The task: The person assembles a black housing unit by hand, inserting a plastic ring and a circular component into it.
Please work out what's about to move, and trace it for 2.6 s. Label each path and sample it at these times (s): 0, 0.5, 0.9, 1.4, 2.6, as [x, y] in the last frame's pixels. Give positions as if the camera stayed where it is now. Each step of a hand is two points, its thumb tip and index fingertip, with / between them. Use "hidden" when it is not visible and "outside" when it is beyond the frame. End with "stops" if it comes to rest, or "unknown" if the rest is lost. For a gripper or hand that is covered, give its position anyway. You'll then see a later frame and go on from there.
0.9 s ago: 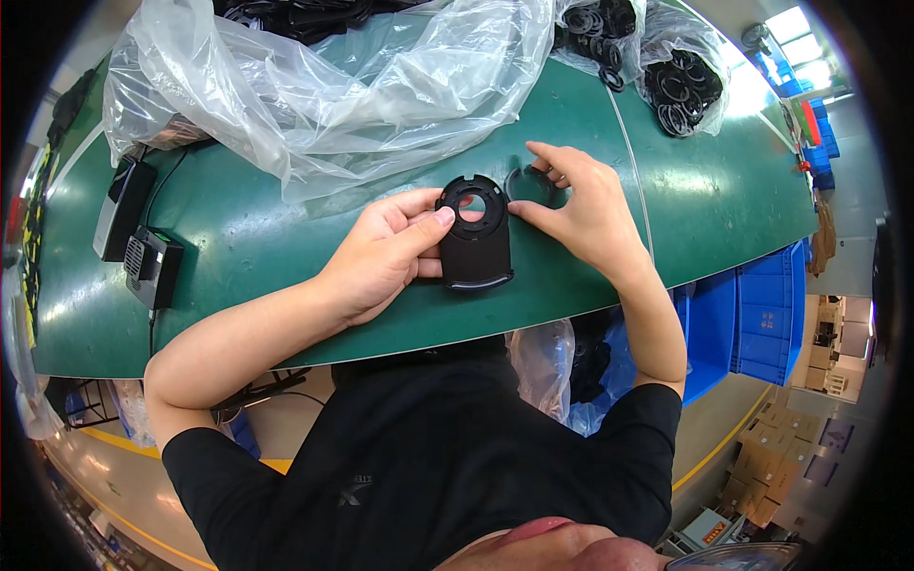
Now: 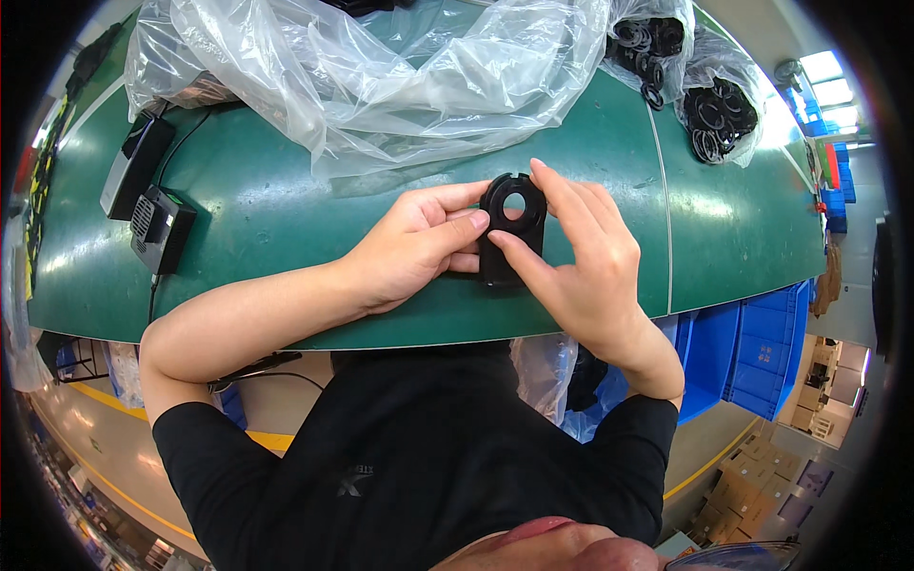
black plastic housing with round hole: [510, 231] [507, 231] [506, 258] [504, 263] [500, 277]
thin black plastic ring: [516, 204] [512, 205] [515, 228] [515, 235] [514, 249]
left hand: [490, 209]/[515, 187] [491, 214]/[511, 194] [498, 236]/[517, 221] [498, 237]/[515, 226] [497, 241]/[515, 233]
right hand: [516, 234]/[543, 166] [513, 232]/[538, 169] [520, 221]/[525, 184] [522, 217]/[517, 206] [514, 228]/[506, 223]

